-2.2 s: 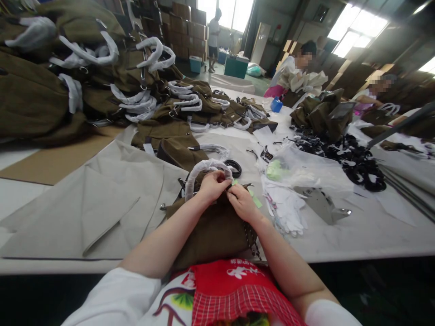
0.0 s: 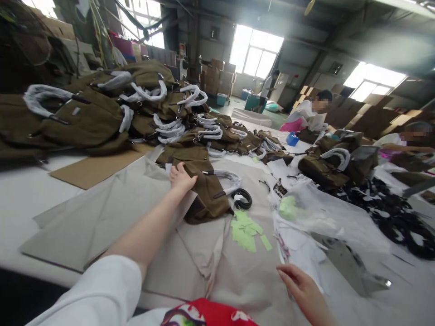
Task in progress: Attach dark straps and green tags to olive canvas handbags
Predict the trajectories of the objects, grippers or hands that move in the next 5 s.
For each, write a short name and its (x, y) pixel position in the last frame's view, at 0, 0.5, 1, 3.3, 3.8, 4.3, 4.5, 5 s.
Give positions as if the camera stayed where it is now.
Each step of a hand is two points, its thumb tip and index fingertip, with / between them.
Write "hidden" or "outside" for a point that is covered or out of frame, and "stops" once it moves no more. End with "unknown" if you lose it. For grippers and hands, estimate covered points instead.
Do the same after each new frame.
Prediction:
olive canvas handbag: (205, 193) (219, 189) (256, 254) hidden hidden hidden (271, 293) outside
small green tag: hidden hidden hidden (253, 157) (266, 206) hidden hidden hidden
left hand: (196, 177)/(181, 165) (195, 167)/(194, 165) unknown
right hand: (279, 272)/(275, 272) (261, 251)/(257, 254) (274, 249)/(270, 233) (251, 161)/(251, 162) (269, 209)/(266, 208) (287, 221)/(281, 219) (327, 233)/(304, 227) (240, 263)/(228, 254)

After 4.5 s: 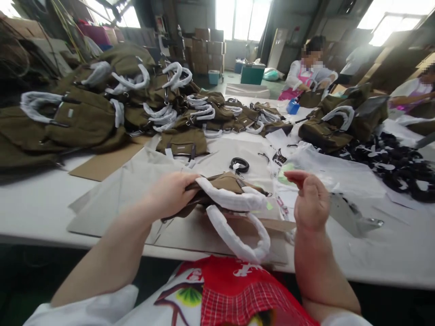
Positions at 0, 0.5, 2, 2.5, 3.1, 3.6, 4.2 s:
olive canvas handbag: (217, 196) (217, 198) (212, 216) (205, 204) (213, 205) (211, 210) (206, 210)
small green tag: hidden hidden hidden hidden (304, 166) (253, 182) (200, 200)
left hand: (197, 187)/(204, 188) (217, 188)/(214, 195) (197, 197)/(203, 195) (193, 188)/(193, 185) (201, 188)/(203, 184) (203, 189)/(206, 190) (200, 188)/(202, 188)
right hand: (306, 178)/(288, 178) (232, 213)/(222, 208) (210, 214)/(209, 215) (273, 187)/(271, 188) (297, 174)/(295, 167) (209, 196)/(209, 199) (204, 201)/(204, 201)

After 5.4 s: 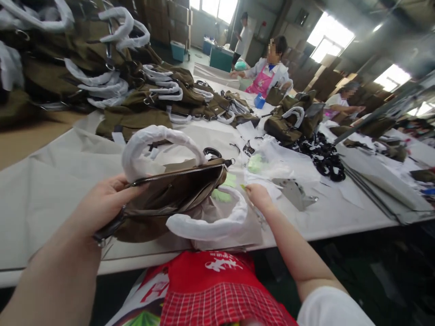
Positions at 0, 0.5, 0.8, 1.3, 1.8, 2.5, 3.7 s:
olive canvas handbag: (169, 201) (169, 199) (166, 199) (166, 198) (168, 197) (165, 200) (172, 214)
small green tag: (243, 187) (238, 193) (237, 194) (238, 193) (239, 191) (238, 193) hidden
left hand: (155, 185)/(155, 176) (160, 186)/(154, 177) (159, 186)/(151, 178) (160, 190)/(152, 180) (161, 189)/(151, 178) (159, 189)/(149, 178) (166, 190)/(169, 191)
right hand: (247, 188)/(246, 193) (243, 197)/(242, 200) (241, 199)/(241, 199) (242, 197)/(241, 200) (241, 194)/(242, 198) (239, 198)/(237, 197) unknown

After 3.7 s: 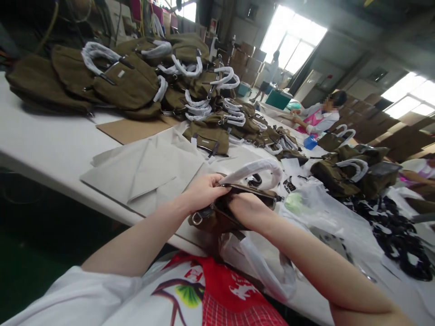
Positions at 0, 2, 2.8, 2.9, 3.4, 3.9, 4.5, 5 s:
olive canvas handbag: (230, 210) (256, 235) (246, 266) (231, 262) (223, 242) (237, 247) (235, 248) (235, 250)

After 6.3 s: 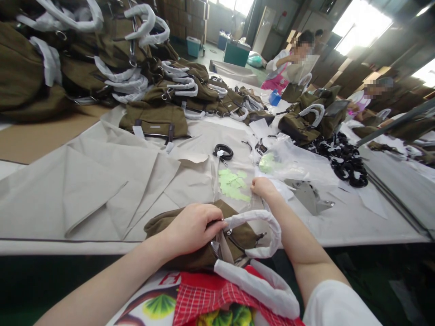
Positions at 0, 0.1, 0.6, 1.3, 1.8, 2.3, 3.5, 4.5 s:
olive canvas handbag: (204, 243) (204, 244) (204, 242) (203, 247) (199, 245) (200, 245) (202, 237) (205, 217)
left hand: (225, 224)/(223, 229) (226, 224)/(222, 229) (222, 223)/(219, 228) (221, 223)/(219, 228) (216, 212)/(220, 223) (216, 211)/(219, 223) (209, 206)/(209, 212) (227, 159)/(226, 155)
right hand: (255, 187)/(253, 188) (258, 183)/(257, 185) (221, 194)/(217, 201) (220, 214)/(210, 209) (235, 230)/(236, 243) (228, 225)/(230, 236) (219, 214)/(210, 212) (230, 204)/(225, 214)

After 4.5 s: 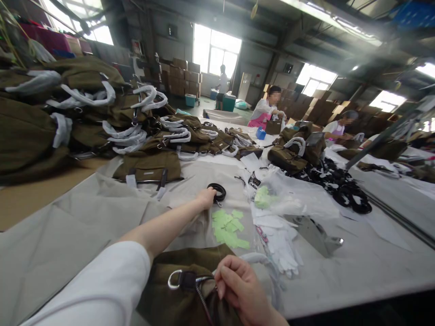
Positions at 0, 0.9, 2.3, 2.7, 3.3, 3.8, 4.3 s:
olive canvas handbag: (194, 288) (202, 310) (198, 321) stops
coiled dark strap: (217, 192) (193, 245) (218, 266) (206, 257) (216, 253) (215, 253) (222, 253)
left hand: (220, 200)/(219, 195) (188, 240)/(188, 253) (213, 267)/(219, 268) (205, 239)/(205, 242) (208, 241)/(207, 251) (203, 237)/(204, 243) (217, 258)/(217, 251)
right hand: (220, 268)/(216, 281) (206, 283)/(206, 300) (209, 265)/(203, 255) (212, 268)/(210, 254) (210, 272)/(213, 253) (211, 254)/(210, 245) (207, 265)/(203, 267)

